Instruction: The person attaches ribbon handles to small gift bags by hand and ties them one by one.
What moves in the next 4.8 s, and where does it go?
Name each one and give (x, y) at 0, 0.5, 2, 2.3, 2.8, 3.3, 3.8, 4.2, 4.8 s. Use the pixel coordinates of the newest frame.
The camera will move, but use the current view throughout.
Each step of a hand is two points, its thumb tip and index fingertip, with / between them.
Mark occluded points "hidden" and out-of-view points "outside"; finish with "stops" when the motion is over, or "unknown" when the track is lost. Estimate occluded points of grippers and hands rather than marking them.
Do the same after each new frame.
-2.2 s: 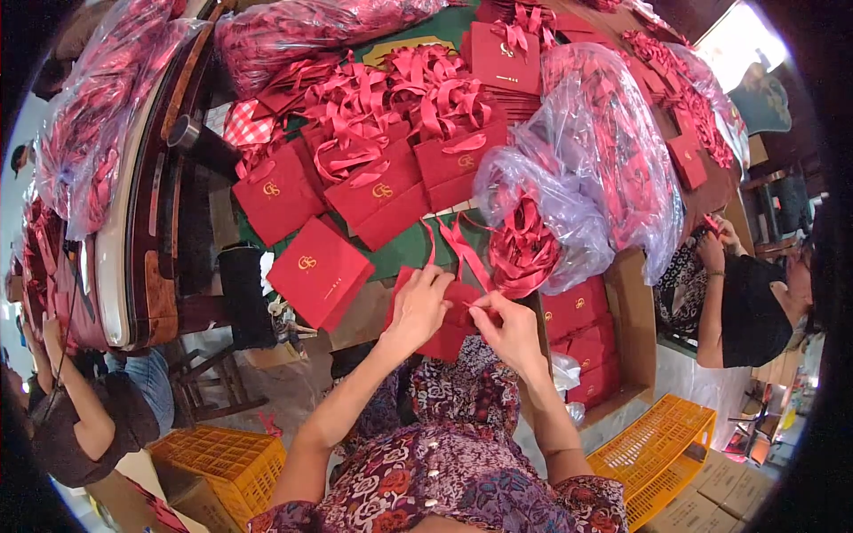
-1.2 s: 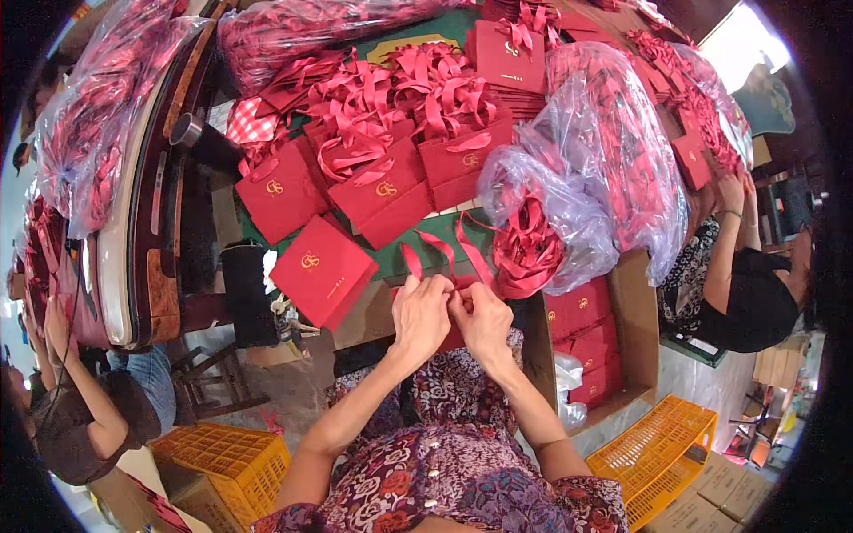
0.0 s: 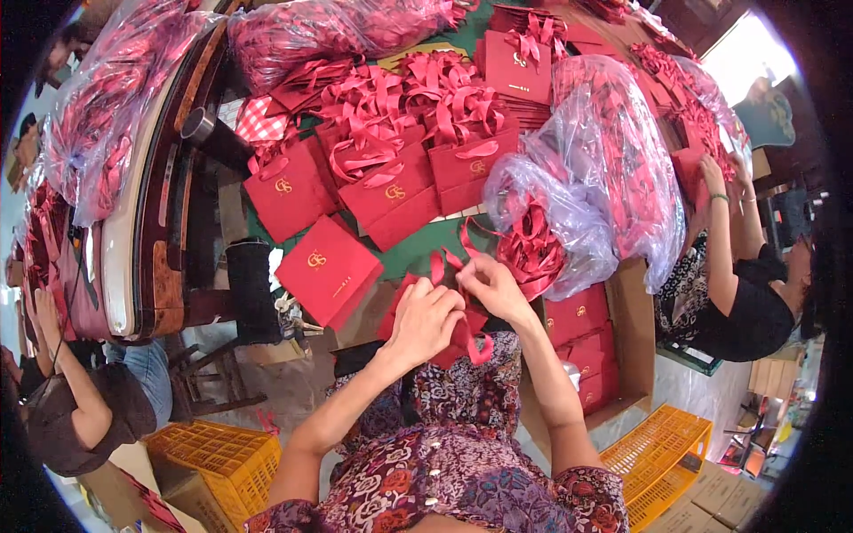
red gift bag with gold logo: (433, 324) (425, 311) (440, 303) (454, 306) (458, 306) (461, 305) (451, 309) stops
red satin ribbon: (477, 346) (449, 302) (480, 264) (481, 270) (482, 272) (483, 271) (454, 312) (466, 338) (459, 318)
left hand: (459, 311)/(456, 306) (429, 277)/(422, 272) (414, 295)/(405, 269) (427, 303)/(418, 277) (420, 291)/(419, 284) (422, 291)/(424, 284) (435, 295)/(426, 284) (441, 300)/(439, 295) (431, 286)/(419, 275)
right hand: (459, 277)/(463, 279) (485, 310)/(483, 299) (440, 294)/(443, 290) (440, 293)/(446, 288) (441, 294)/(446, 290) (439, 296)/(446, 291) (447, 283)/(448, 277) (448, 287)/(446, 285) (445, 259)/(452, 253)

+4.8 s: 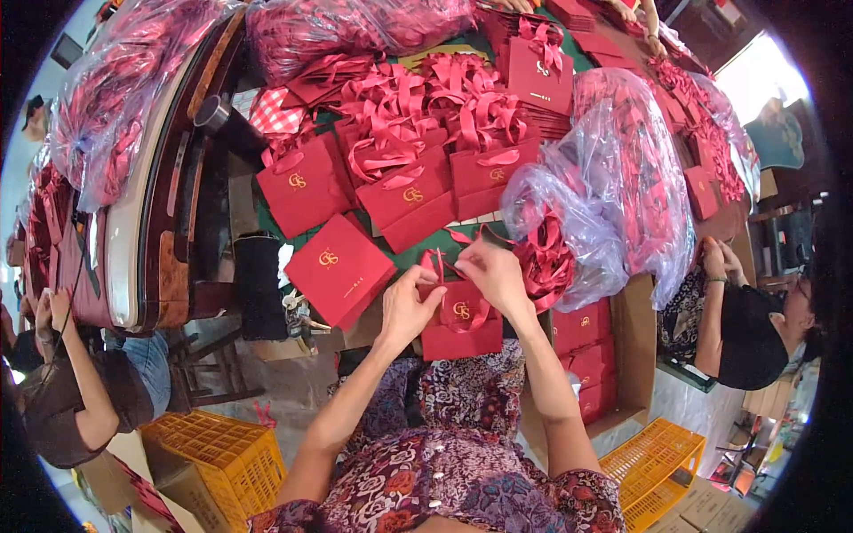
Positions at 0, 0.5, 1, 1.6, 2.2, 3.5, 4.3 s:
red gift bag with gold logo: (461, 321) (456, 320) (451, 319) (458, 310) (417, 302) (303, 194) (303, 194)
red gift bag with gold logo: (337, 269) (337, 269) (337, 269) (337, 269) (337, 269) (404, 303) (439, 322)
red satin ribbon: (469, 324) (462, 326) (461, 325) (481, 307) (430, 267) (280, 153) (280, 153)
red satin ribbon: hidden hidden hidden hidden hidden (495, 257) (452, 271)
left hand: (444, 290)/(432, 279) (446, 268)/(438, 263) (447, 274)/(444, 268) (439, 306)/(436, 272) (383, 300)/(373, 263) (301, 231)/(285, 211) (429, 303)/(428, 283)
right hand: (459, 264)/(465, 259) (460, 263)/(464, 256) (457, 267)/(456, 261) (484, 250)/(483, 252) (494, 241)/(493, 226) (444, 340)/(442, 332) (473, 292)/(464, 280)

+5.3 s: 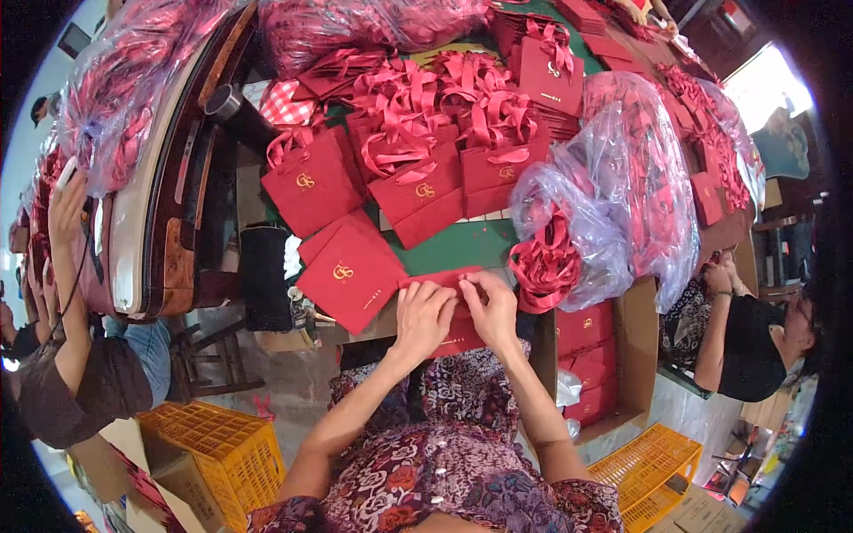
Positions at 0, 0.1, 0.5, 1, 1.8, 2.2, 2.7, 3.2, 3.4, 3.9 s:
red gift bag with gold logo: (449, 313) (449, 314) (450, 316) (454, 317) (450, 317) (448, 314) (452, 305) (459, 298) (448, 294) (451, 294)
red satin ribbon: (467, 282) (471, 281) (474, 285) (471, 287) (467, 291) (479, 306) (470, 275) (495, 307) (483, 294) (460, 307)
left hand: (452, 300)/(451, 293) (449, 295)/(446, 280) (455, 296)/(447, 270) (460, 299)/(455, 274) (459, 298)/(463, 288) (470, 306)/(473, 299) (463, 283)/(454, 278) (468, 276)/(465, 261) (484, 317)/(484, 303) (444, 318)/(442, 310)
right hand: (466, 283)/(470, 278) (471, 284)/(474, 277) (475, 290)/(475, 281) (472, 289)/(479, 287) (476, 291)/(481, 283) (477, 294)/(475, 294) (500, 274)/(495, 270) (490, 276)/(493, 281) (485, 265)/(490, 270) (471, 308)/(480, 282)

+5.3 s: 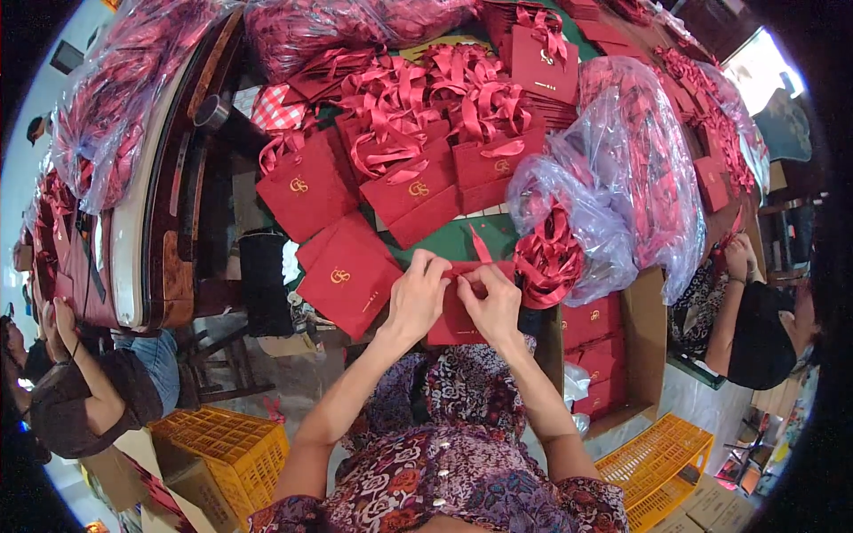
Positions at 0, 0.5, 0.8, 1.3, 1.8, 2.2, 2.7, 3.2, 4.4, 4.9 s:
red satin ribbon: (481, 253) (484, 256) (484, 257) (497, 325) (471, 297) (475, 291) (477, 289) (488, 303) (454, 221) (461, 236)
left hand: (445, 282)/(444, 266) (449, 283)/(451, 275) (450, 283)/(445, 272) (454, 291)/(455, 288) (450, 287)/(444, 278) (450, 270)/(447, 265) (460, 263)/(452, 261) (462, 268)/(459, 264) (452, 332)/(437, 289) (496, 339)/(479, 303)
right hand: (461, 281)/(469, 279) (460, 285)/(468, 283) (472, 282)/(475, 269) (464, 281)/(461, 283) (458, 246)/(457, 251) (472, 245)/(483, 242) (475, 252)/(476, 246) (473, 261)/(465, 259) (439, 289)/(458, 256) (508, 258)/(517, 253)

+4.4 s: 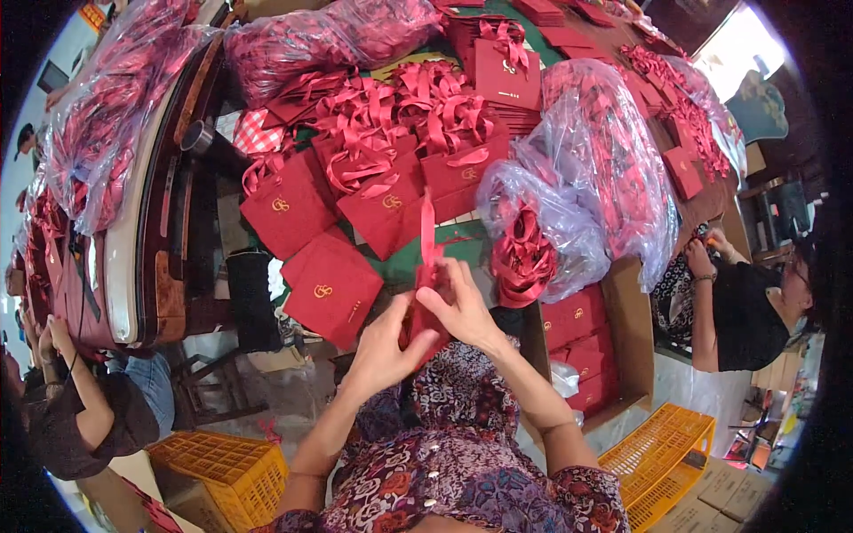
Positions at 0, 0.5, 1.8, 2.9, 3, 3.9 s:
red satin ribbon: (428, 229) (437, 244) (429, 245) (430, 242) (431, 242) (439, 243)
red satin ribbon: hidden hidden (406, 304) (454, 292) (454, 292) (445, 282)
left hand: (433, 334)/(415, 295) (477, 340)/(458, 306) (414, 299)/(411, 298) (432, 288)/(427, 269) (432, 286)/(427, 269) (434, 286)/(442, 271)
right hand: (417, 295)/(434, 262) (483, 261)/(491, 256) (452, 302)/(461, 293) (469, 277)/(472, 273) (469, 279)/(472, 274) (457, 283)/(463, 283)

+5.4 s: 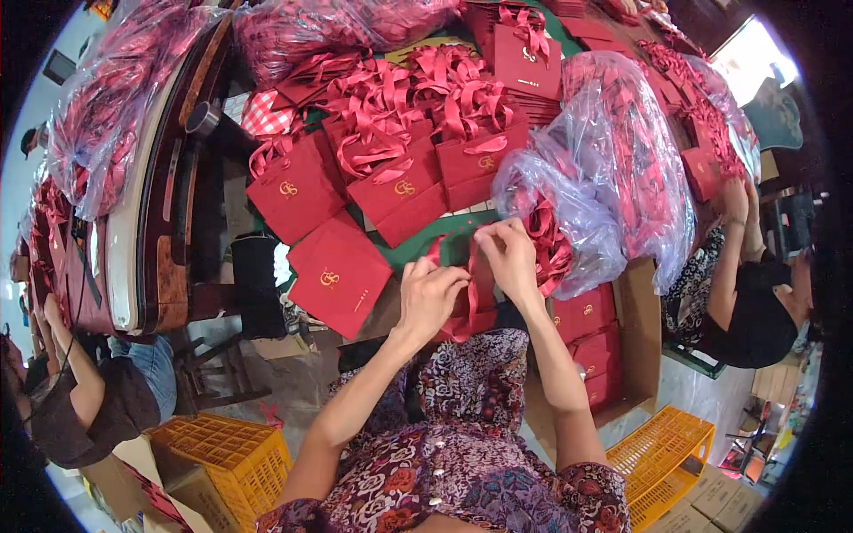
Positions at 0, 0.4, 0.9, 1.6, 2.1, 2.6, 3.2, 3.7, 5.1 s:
red satin ribbon: (437, 248) (450, 235) (447, 238) (456, 236) (460, 237) (474, 239) (464, 240) stops
red satin ribbon: (475, 290) (457, 319) (459, 312) (448, 295) (445, 291) (463, 329) (463, 337) stops
left hand: (464, 284)/(465, 277) (447, 275)/(453, 262) (425, 302)/(415, 271) (428, 300)/(426, 281) (428, 295)/(430, 282) (438, 301)/(441, 295) (451, 308)/(445, 291) (442, 308)/(438, 297) (457, 281)/(446, 276)
right hand: (480, 237)/(484, 233) (450, 273)/(457, 269) (469, 279)/(477, 276) (443, 293)/(450, 290) (441, 290)/(451, 280) (450, 285)/(458, 281) (457, 293)/(454, 292) (452, 293)/(454, 292) (469, 271)/(471, 266)

